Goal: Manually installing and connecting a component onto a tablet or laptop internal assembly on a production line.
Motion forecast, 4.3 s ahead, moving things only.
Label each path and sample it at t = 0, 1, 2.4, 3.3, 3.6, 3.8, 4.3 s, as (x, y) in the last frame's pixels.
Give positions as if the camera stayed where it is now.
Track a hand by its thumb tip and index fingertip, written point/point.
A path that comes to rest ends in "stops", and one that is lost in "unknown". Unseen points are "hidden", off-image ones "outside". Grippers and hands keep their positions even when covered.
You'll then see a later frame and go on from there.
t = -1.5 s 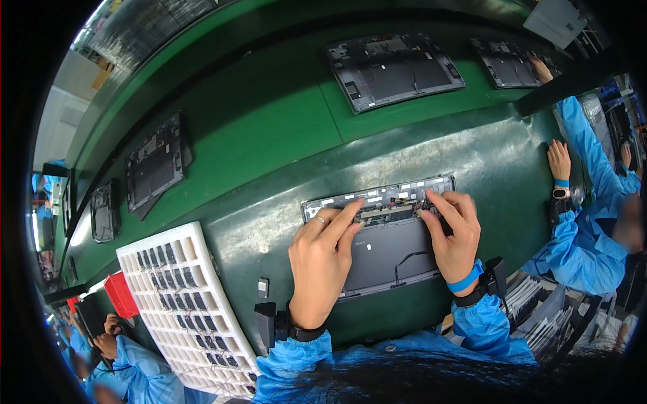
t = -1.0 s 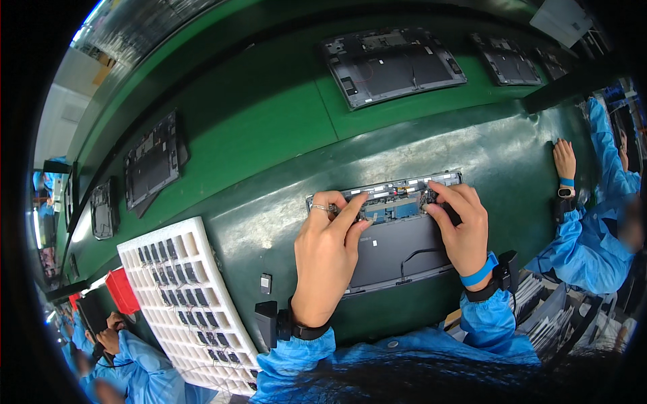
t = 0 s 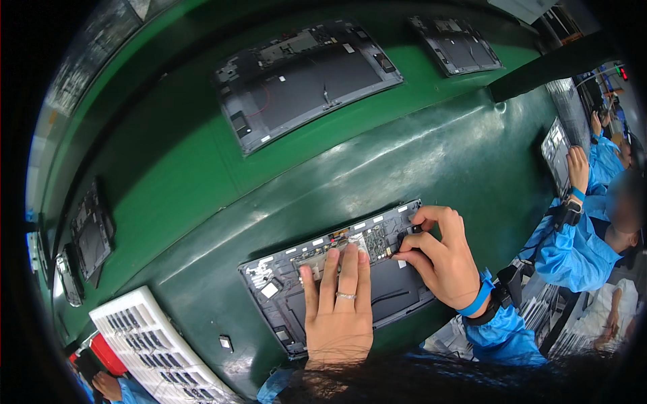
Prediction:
gray tablet chassis: (339, 281) (346, 284) (110, 185) stops
gray tablet chassis with black backing sheet: (306, 84) (306, 84) (342, 259) (337, 290) stops
narrow circuit board: (346, 252) (97, 157) stops
narrow circuit board: (291, 48) (291, 48) (291, 48) (291, 48) (291, 48) (291, 48) (325, 266)
small black wired speaker: (226, 343) (226, 343) (223, 320) (280, 382) (282, 384) (280, 381) (272, 327)
left hand: (349, 300)/(360, 256) (408, 329)/(389, 272) (240, 321)/(222, 316) (290, 368)/(290, 365) (299, 372)/(296, 369) (300, 368)/(291, 363) (284, 306)/(283, 303)
right hand: (402, 257)/(409, 246) (367, 83)/(402, 68) (411, 260)/(422, 226) (313, 370)/(293, 358) (308, 379)/(303, 364) (304, 371)/(302, 360) (347, 268)/(351, 230)

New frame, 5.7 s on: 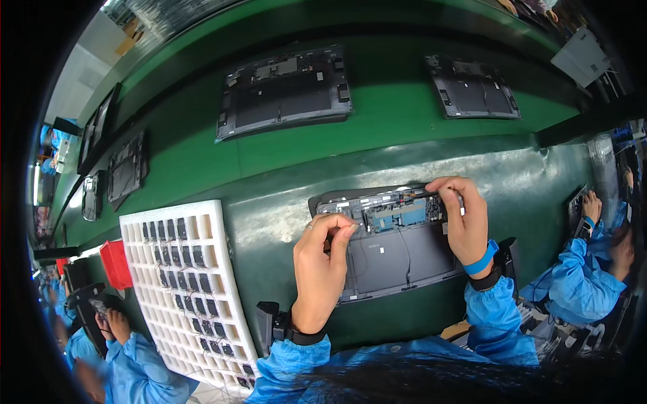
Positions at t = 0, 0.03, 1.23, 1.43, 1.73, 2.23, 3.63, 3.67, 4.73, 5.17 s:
narrow circuit board: (402, 215) (403, 215) (414, 225) stops
small black wired speaker: (330, 242) (330, 242) (356, 248) (356, 248) (355, 247) (358, 244) (357, 246) (357, 245) stops
left hand: (348, 224)/(346, 224) (348, 225)/(346, 224) (370, 238)/(369, 235) (376, 240)/(370, 238) (370, 237)/(367, 234) stops
right hand: (437, 194)/(439, 186) (439, 193)/(442, 184) (427, 212)/(427, 204) stops

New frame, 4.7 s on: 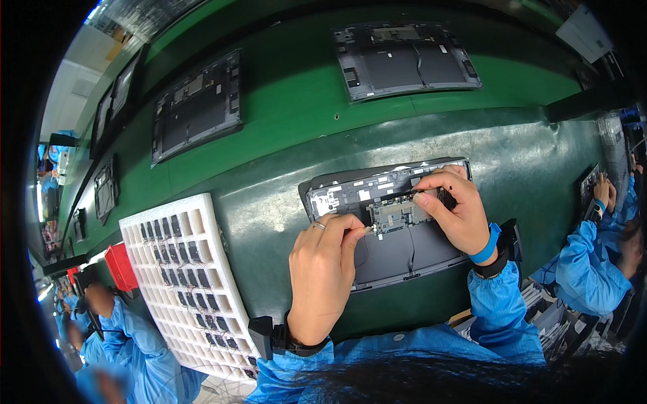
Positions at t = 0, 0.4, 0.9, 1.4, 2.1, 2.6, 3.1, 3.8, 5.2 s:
narrow circuit board: (404, 212) (405, 212) (407, 213) (409, 212) (407, 211) (417, 215) (405, 203) (407, 205) (424, 196)
small black wired speaker: (344, 237) (344, 237) (347, 237) (345, 247) (353, 240) (359, 250) (354, 225) (354, 226) (355, 270)
left hand: (356, 229)/(352, 226) (358, 228)/(353, 225) (363, 228)/(358, 224) (369, 233)/(370, 225) (368, 227)/(370, 226) (384, 231)/(383, 221) (372, 213)/(362, 203) (374, 215)/(373, 192) (406, 250)/(426, 207)
right hand: (417, 201)/(419, 190) (417, 200)/(420, 190) (420, 199)/(422, 190) (422, 201)/(426, 193) (417, 201)/(422, 195) (426, 212)/(440, 174) (438, 208)/(442, 177) (439, 202)/(442, 183) (466, 222)/(476, 207)

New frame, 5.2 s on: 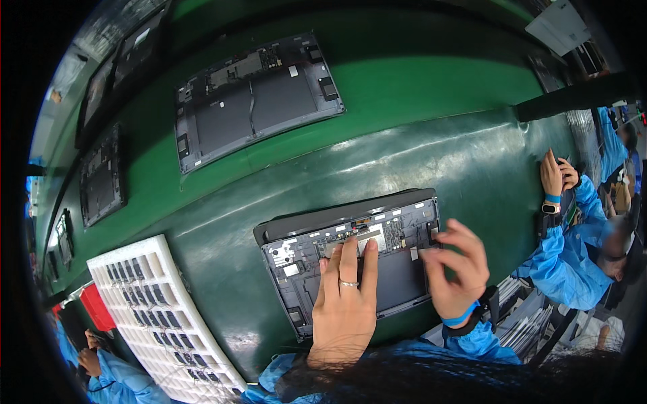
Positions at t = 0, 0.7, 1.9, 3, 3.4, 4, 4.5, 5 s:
gray tablet chassis with black backing sheet: (354, 268) (354, 268) (371, 273) (97, 224) stops
gray tablet chassis: (257, 101) (257, 101) (257, 101) (319, 254) (317, 261) stops
narrow circuit board: (359, 242) (368, 190) (74, 177) stops
bunch of small black wired speakers: hidden hidden hidden hidden (139, 284) (200, 289) (207, 281) (205, 291)
left hand: (353, 288)/(368, 244) (375, 289)/(370, 252) (189, 161)/(164, 152) (270, 282)/(237, 263) (142, 264)/(141, 269) (191, 268)/(180, 265) (215, 276)/(200, 270) (182, 298)/(174, 282)
right hand: (418, 254)/(428, 241) (407, 254)/(422, 243) (402, 309)/(404, 272) (405, 117)/(409, 78) (454, 210)/(454, 198) (451, 214)/(451, 204) (450, 217)/(451, 207) (458, 219)/(456, 208)

